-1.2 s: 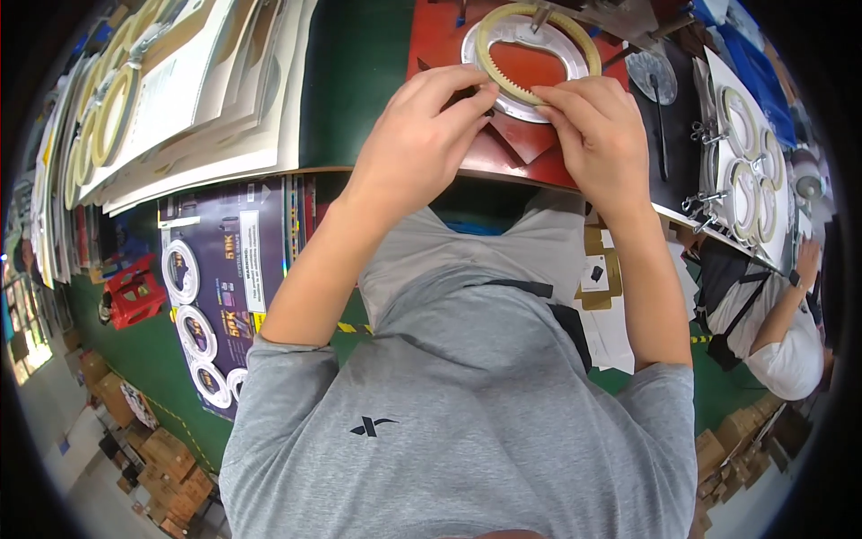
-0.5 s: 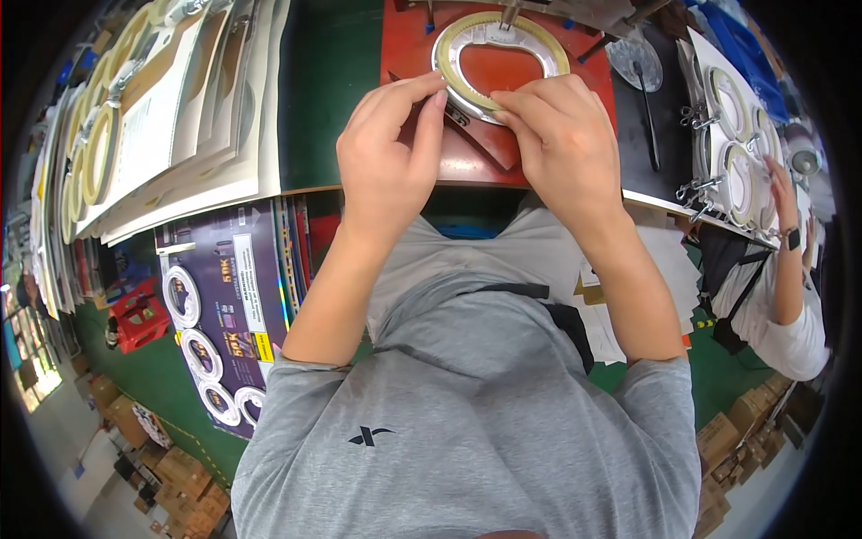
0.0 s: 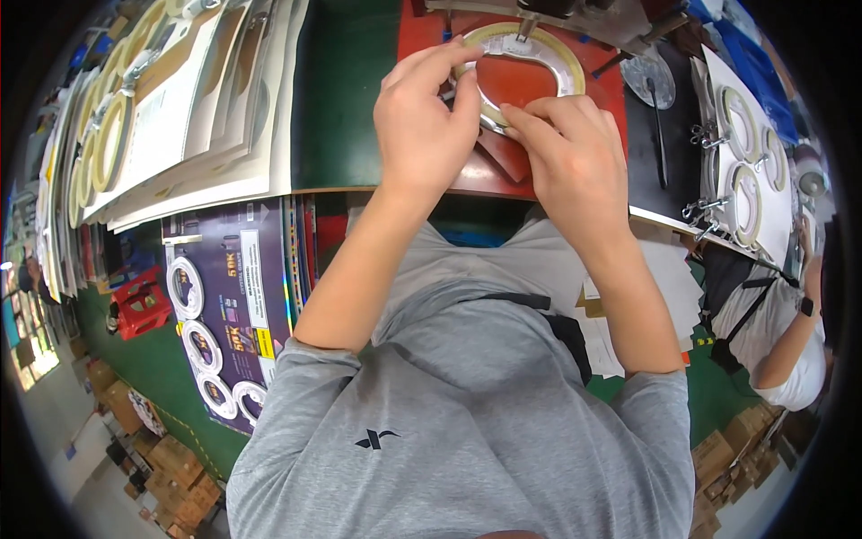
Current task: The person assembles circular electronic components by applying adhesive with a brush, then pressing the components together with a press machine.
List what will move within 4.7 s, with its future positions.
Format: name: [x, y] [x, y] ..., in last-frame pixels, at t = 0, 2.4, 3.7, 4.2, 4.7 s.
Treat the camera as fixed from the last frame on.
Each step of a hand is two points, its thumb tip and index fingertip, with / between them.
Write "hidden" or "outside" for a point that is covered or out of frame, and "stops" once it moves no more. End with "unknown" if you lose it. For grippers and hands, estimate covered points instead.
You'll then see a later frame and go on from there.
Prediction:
yellowish toothed ring: [523, 75] [562, 260] [766, 226] stops
white plastic ring cover: [516, 81] [557, 237] [764, 226] stops
left hand: [471, 74]/[474, 52] [478, 288]/[487, 222] [528, 261]/[527, 262] [389, 210]/[382, 214] [211, 283]/[187, 271]

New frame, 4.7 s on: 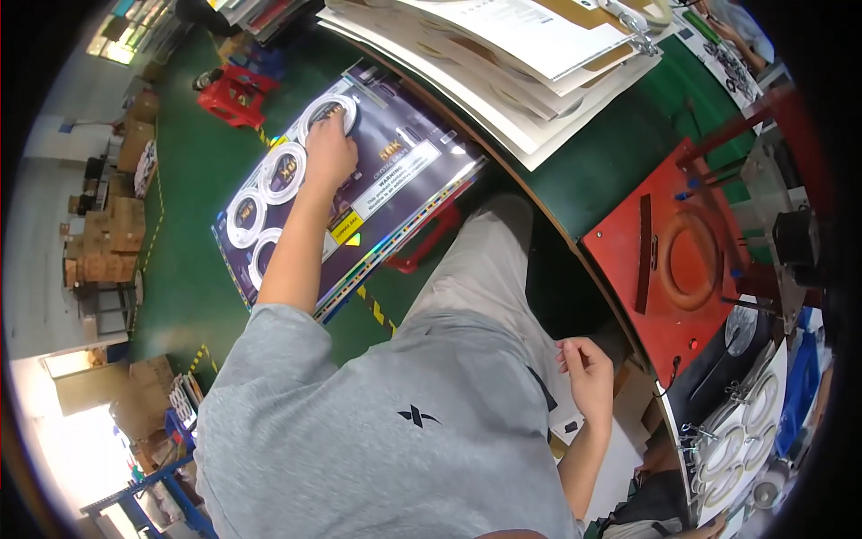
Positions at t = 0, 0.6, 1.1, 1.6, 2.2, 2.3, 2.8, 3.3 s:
white plastic ring cover: [329, 119] [590, 270] [693, 259] stops
yellowish toothed ring: outside outside outside [555, 207] [573, 328] [595, 342] [656, 387] [643, 347]
left hand: [345, 139]/[340, 109] [533, 232]/[560, 208] outside [514, 168]/[481, 185] [556, 272]/[543, 276] [574, 282]/[580, 282] [602, 341]/[627, 328] [604, 313]/[630, 292]
right hand: [566, 344]/[558, 348] [581, 338]/[604, 298] [672, 306]/[688, 280] [572, 341]/[575, 326] [602, 356]/[571, 380] [633, 363]/[592, 391] [700, 407]/[652, 441] [716, 387]/[703, 370]

